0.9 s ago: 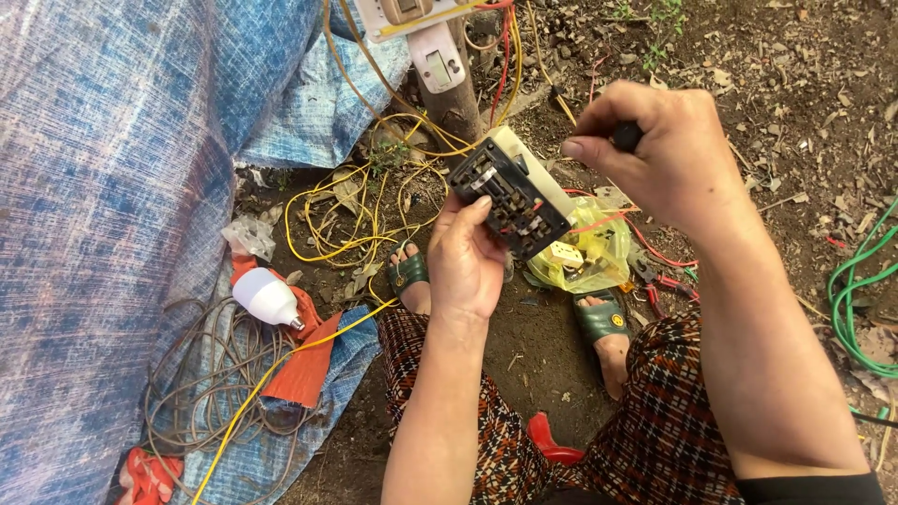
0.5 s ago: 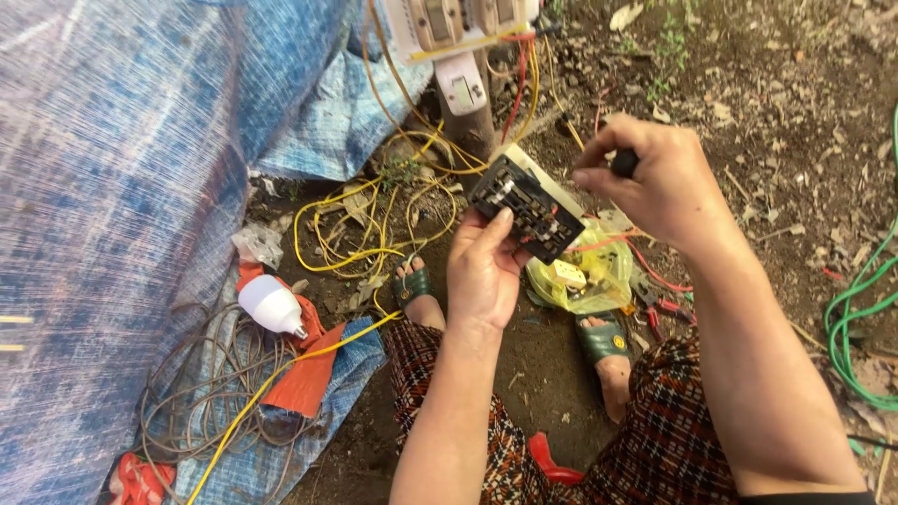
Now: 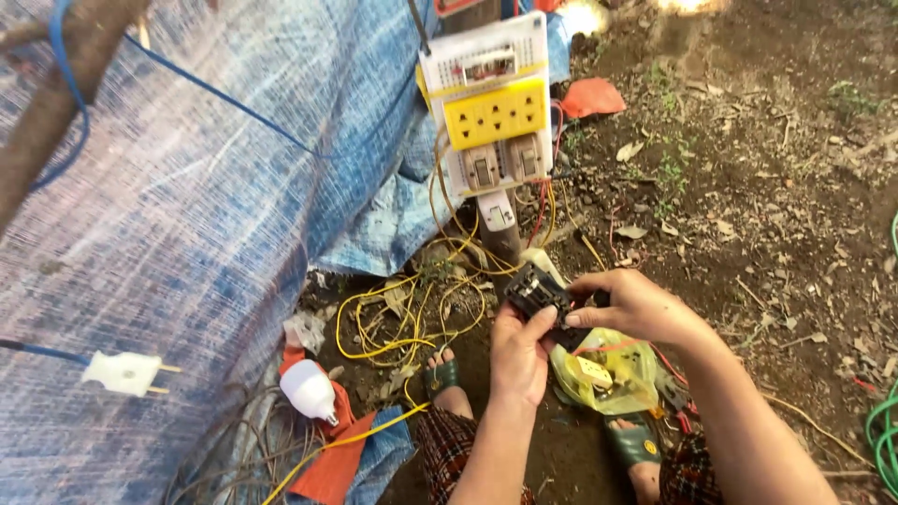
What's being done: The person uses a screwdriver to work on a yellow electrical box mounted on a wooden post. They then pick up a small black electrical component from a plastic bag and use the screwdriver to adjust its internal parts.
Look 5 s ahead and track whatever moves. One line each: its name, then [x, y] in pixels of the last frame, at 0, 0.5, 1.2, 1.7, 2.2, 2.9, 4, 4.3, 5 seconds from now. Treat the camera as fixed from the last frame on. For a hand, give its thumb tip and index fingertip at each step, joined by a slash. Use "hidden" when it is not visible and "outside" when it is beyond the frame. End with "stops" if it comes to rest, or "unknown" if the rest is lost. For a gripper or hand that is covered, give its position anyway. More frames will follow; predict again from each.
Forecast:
black electrical component with white cover: [544, 302] [543, 307] [723, 271] [631, 352] [625, 373] [629, 347] stops
black-handled screwdriver: [598, 299] [595, 306] [780, 290] [649, 373] hidden hidden hidden hidden hidden
yellow plastic bag: [606, 372] [606, 372] [606, 372] [606, 372] [606, 372] [573, 358] [571, 354] [568, 358] [561, 370]
left hand: [551, 309]/[537, 294] [546, 313]/[534, 302] [534, 329]/[527, 295] [579, 449]/[579, 425] [490, 385]/[489, 386] [548, 390]/[555, 389] [538, 407]/[542, 371] [542, 409]/[540, 369] [535, 417]/[534, 417]
right hand: [566, 325]/[568, 307] [563, 330]/[570, 317] [743, 298]/[740, 290] [635, 377]/[641, 375] [617, 405]/[624, 399] [599, 414]/[599, 410] [574, 394]/[578, 392] [578, 404]/[585, 404] [590, 413]/[591, 417]

